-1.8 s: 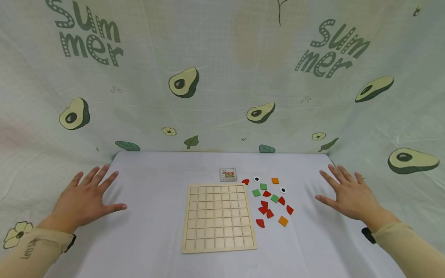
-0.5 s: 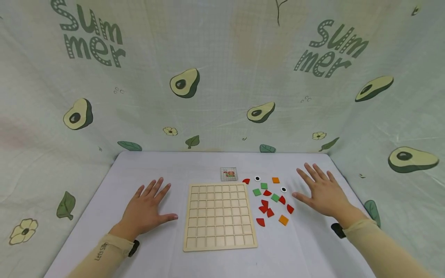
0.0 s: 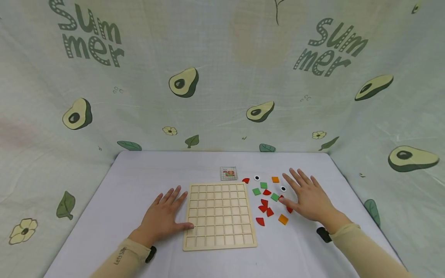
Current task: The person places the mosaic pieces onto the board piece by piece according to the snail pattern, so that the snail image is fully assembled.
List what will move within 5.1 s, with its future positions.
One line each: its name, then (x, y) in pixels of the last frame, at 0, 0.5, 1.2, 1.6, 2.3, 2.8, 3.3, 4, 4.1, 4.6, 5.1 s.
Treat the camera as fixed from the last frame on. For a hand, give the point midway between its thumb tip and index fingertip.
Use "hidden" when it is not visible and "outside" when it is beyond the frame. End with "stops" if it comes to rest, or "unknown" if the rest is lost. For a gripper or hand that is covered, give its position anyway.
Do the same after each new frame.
red quarter-circle mosaic piece: (270, 212) (270, 212) (270, 212) (270, 212) (270, 212) (270, 212) (271, 210) (273, 208) (273, 207) (266, 201) (256, 199)
left hand: (188, 211) (194, 215) (192, 222) (192, 224) stops
right hand: (285, 190) (273, 203) (266, 208) (266, 209) (266, 210) (272, 213) (272, 216) (272, 213) (272, 213) (266, 205) (257, 202)

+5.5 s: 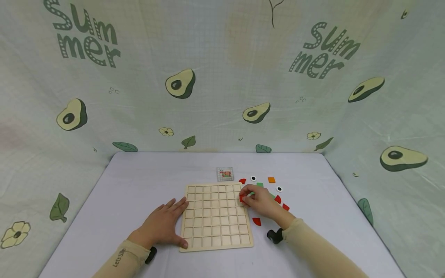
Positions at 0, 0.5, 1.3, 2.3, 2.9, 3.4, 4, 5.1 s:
red quarter-circle mosaic piece: (242, 198) (234, 201) (233, 202) stops
right hand: (243, 200) (234, 204) (232, 206) (231, 205) (235, 202) (258, 200) (261, 208) (261, 213)

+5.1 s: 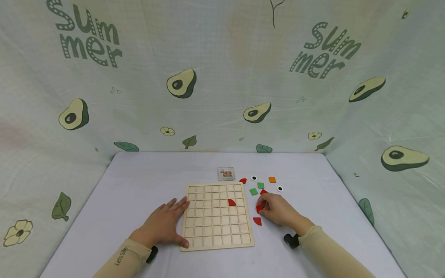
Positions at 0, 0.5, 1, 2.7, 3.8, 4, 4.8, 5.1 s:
red quarter-circle mosaic piece: (259, 208) (256, 206) (249, 207) (242, 209) (233, 211) stops
right hand: (261, 213) (258, 210) (251, 211) (244, 212) (237, 215) (236, 219) stops

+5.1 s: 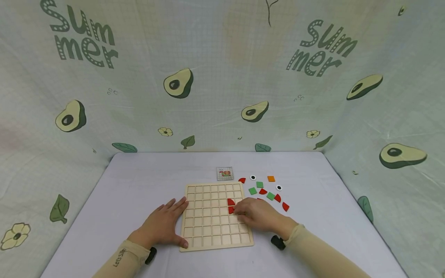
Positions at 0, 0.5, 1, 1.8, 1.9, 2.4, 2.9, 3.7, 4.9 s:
right hand: (238, 219) (239, 211) (236, 211) (243, 205) (247, 202) (257, 199) (262, 201) (267, 198) (275, 180)

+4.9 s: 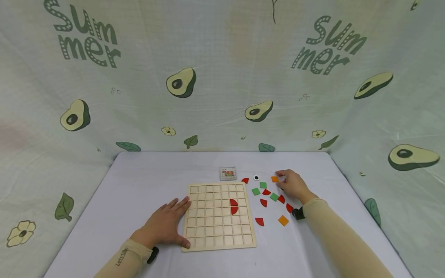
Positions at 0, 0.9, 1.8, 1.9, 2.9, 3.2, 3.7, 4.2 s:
orange square mosaic piece: (275, 179) (275, 180) (246, 188) (241, 191) (228, 202) stops
right hand: (279, 181) (278, 183) (248, 192) (245, 194) (229, 205) stops

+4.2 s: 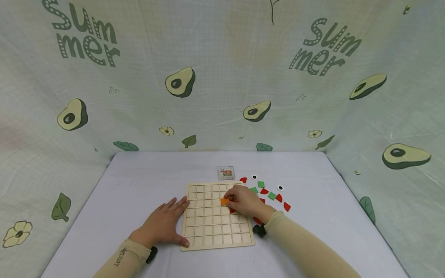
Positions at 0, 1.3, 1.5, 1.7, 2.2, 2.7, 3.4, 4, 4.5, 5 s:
orange square mosaic piece: (281, 219) (281, 219) (281, 219) (281, 219) (281, 219) (280, 218) (275, 214) (259, 209) (248, 208) (238, 208)
right hand: (226, 205) (252, 195) (261, 198) (272, 207) (282, 223) (283, 223) (276, 219) (260, 214) (248, 213) (238, 212)

